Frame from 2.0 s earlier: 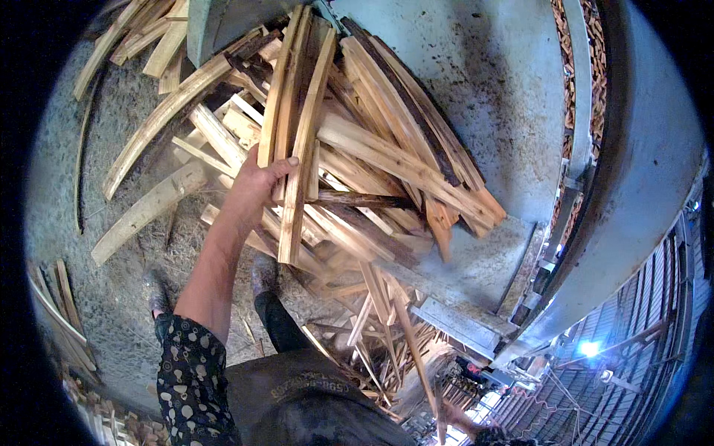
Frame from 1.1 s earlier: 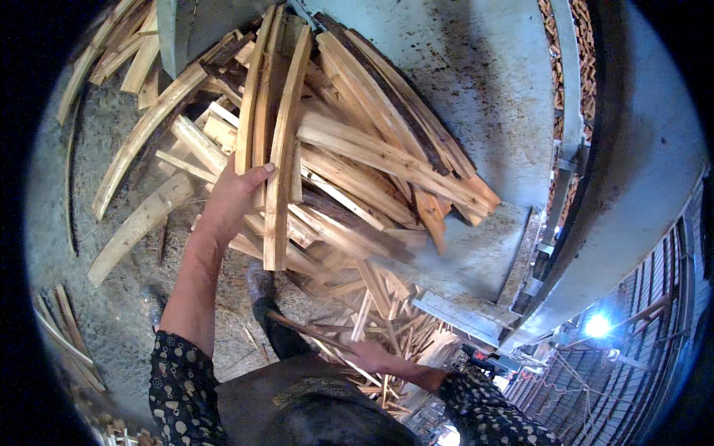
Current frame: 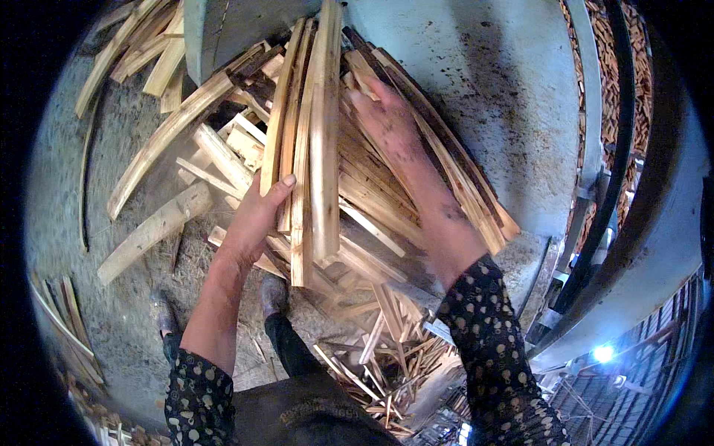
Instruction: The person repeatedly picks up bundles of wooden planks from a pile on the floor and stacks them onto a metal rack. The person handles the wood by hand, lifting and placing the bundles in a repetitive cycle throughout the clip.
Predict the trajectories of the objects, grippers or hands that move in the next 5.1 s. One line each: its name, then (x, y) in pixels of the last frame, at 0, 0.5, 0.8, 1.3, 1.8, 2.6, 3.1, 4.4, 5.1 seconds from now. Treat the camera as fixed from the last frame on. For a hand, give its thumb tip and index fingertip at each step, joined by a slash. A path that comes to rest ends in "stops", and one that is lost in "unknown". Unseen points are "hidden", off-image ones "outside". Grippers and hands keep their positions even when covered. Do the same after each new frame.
bundle of pale wooden planks: (291, 139) (298, 133) (301, 138) (296, 133) (301, 140) (307, 147) (310, 140) (317, 144) (306, 137)
long bark-edged strip: (396, 95) (412, 110) (411, 118) (377, 234) hidden hidden hidden hidden hidden
broad tan planks: (407, 133) (407, 133) (407, 133) (407, 133) (420, 142) (387, 143) (362, 160) stops
narrow tan strip: hidden hidden hidden hidden (440, 143) (426, 141) (416, 206) (396, 321) hidden
thin wooden strip: hidden hidden hidden (439, 116) (439, 116) (439, 116) (439, 116) (432, 120) (390, 369)
right hand: (352, 96)/(364, 79) (445, 167)/(455, 161) (454, 173)/(463, 161) (412, 321)/(418, 302) (470, 211)/(482, 196) (449, 204)/(459, 199) (418, 307)/(422, 302) (462, 179)/(478, 167) (412, 362)/(420, 343)

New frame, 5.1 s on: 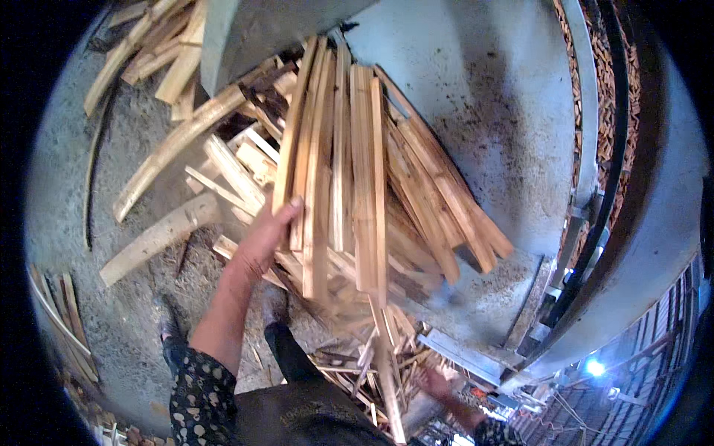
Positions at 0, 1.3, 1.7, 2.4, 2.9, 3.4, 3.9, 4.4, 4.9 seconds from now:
bundle of pale wooden planks: (326, 162) outside (195, 433) hidden (106, 242) (114, 233) (135, 283) (135, 283) (120, 244)
long pale planks: hidden hidden hidden hidden (349, 193) (349, 193) (352, 202) (159, 252) (105, 259)
slim tan plank: hidden hidden hidden hidden hidden (414, 194) (414, 194) (414, 194) (407, 174)
left hand: (299, 198)/(294, 191) (346, 425)/(295, 385) (276, 405)/(277, 391) (189, 388)/(181, 363) (126, 292)/(128, 285) (164, 284)/(149, 262) (298, 308)/(292, 290) (236, 304)/(219, 277) (114, 269)/(104, 264)
right hand: (409, 373)/(416, 355) (363, 434)/(346, 372) (295, 402)/(291, 369) (178, 375)/(179, 319) (164, 318)/(161, 281) (377, 229)/(391, 195) (369, 231)/(379, 205) (204, 273)/(198, 217) (413, 241)/(437, 204)

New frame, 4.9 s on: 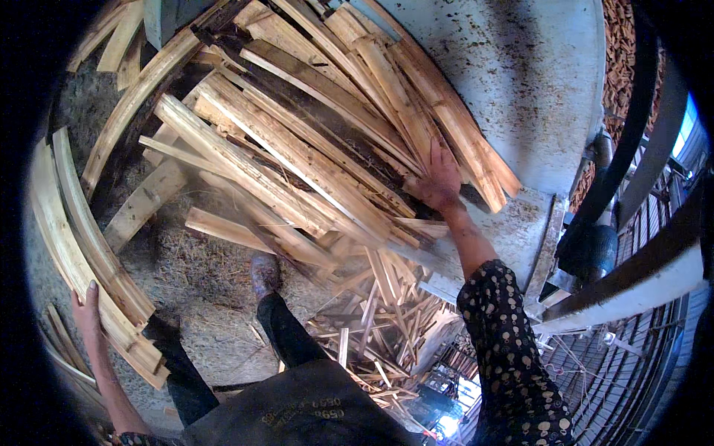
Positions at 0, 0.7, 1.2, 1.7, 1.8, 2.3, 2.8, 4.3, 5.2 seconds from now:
bundle of pale wooden planks: (87, 251) (83, 243) (81, 247) (83, 237) (83, 237) (91, 227) (83, 235) (99, 214) hidden
long pale planks: (78, 273) (89, 252) (76, 241) (76, 241) (76, 241) (76, 241) (76, 241) hidden hidden
slim tan plank: (404, 106) (276, 173) (104, 203) (117, 196) (117, 196) hidden hidden hidden hidden
thick pale plank: (296, 156) (296, 156) (296, 156) (296, 156) (257, 131) (146, 177) (145, 191) hidden hidden
flat pale plank: hidden hidden hidden hidden hidden (170, 132) (153, 168) (108, 183) hidden
left hand: (89, 282)/(79, 280) (104, 273)/(89, 275) (87, 284)/(82, 288) (75, 296)/(70, 291) (79, 293)/(67, 282) (151, 237)/(140, 213) (124, 240)/(119, 221) (65, 268)/(84, 257) unknown
right hand: (416, 182)/(440, 139) (290, 251)/(303, 201) (126, 236)/(132, 213) (134, 159)/(132, 138) (137, 132)/(129, 111) (147, 153)/(158, 133) (171, 193)/(183, 201) (106, 174)/(115, 181) unknown

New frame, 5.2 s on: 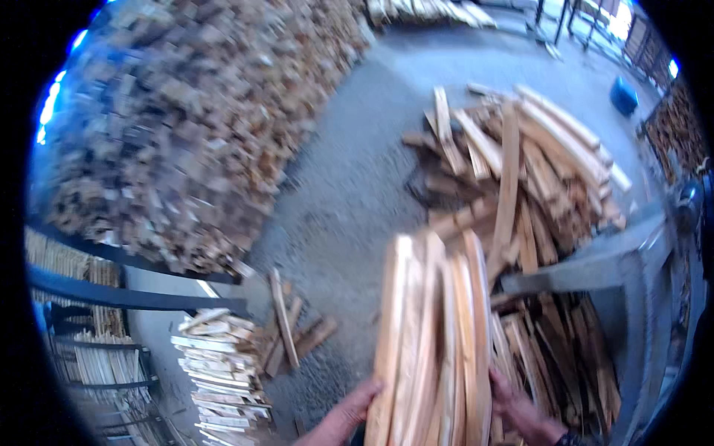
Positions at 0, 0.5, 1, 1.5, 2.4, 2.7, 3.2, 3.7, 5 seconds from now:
bundle of pale wooden planks: (433, 351) (481, 260) (335, 77) (112, 37) hidden hidden hidden hidden hidden
left hand: (381, 379)/(391, 373) (444, 336)/(456, 306) (212, 96)/(261, 98) unknown
right hand: (476, 359)/(457, 367) (525, 300)/(502, 299) (398, 79)/(396, 105) unknown

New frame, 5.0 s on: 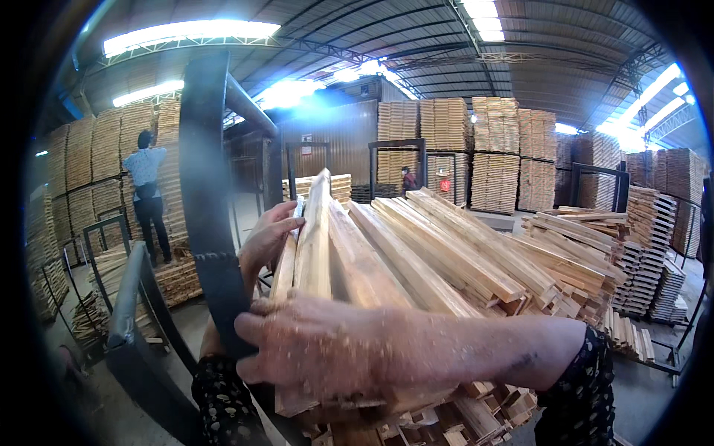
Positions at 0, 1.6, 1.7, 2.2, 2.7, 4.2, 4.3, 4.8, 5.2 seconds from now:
bundle of pale wooden planks: (335, 256) (406, 283) (384, 278) hidden hidden hidden hidden hidden hidden
left hand: (298, 218)/(298, 208) (287, 385)/(248, 312) (343, 352)/(327, 301) (326, 273)/(328, 246) unknown
right hand: (287, 400)/(266, 374) (457, 354)/(465, 302) (417, 344)/(421, 296) outside/(460, 428) unknown

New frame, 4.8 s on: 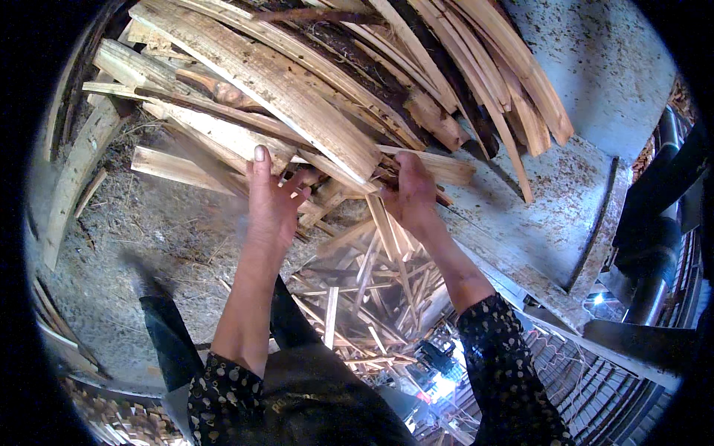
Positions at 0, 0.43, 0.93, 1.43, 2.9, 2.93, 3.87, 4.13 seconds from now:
thin dark offcuts: (262, 128) (249, 189) (232, 185) (225, 212) hidden hidden hidden hidden
wide pale plank: (273, 84) (227, 117) (244, 136) (242, 139) (242, 139) (242, 139) hidden hidden
bunch of bark-covered strips: hidden hidden hidden hidden (255, 42) (255, 42) (253, 103) (216, 116)
left hand: (256, 149)/(272, 151) (234, 164)/(242, 160) (210, 179)/(229, 172) (183, 196)/(231, 176) (323, 156)/(332, 157) (332, 151)/(342, 155) (306, 149)/(338, 139) (250, 168)/(277, 152)
right hand: (389, 186)/(397, 160) (323, 243)/(330, 207) (306, 246)/(312, 218) (283, 280)/(278, 247) (385, 119)/(406, 84) (382, 121)/(403, 85) (331, 144)/(340, 145) (296, 180)/(307, 169)

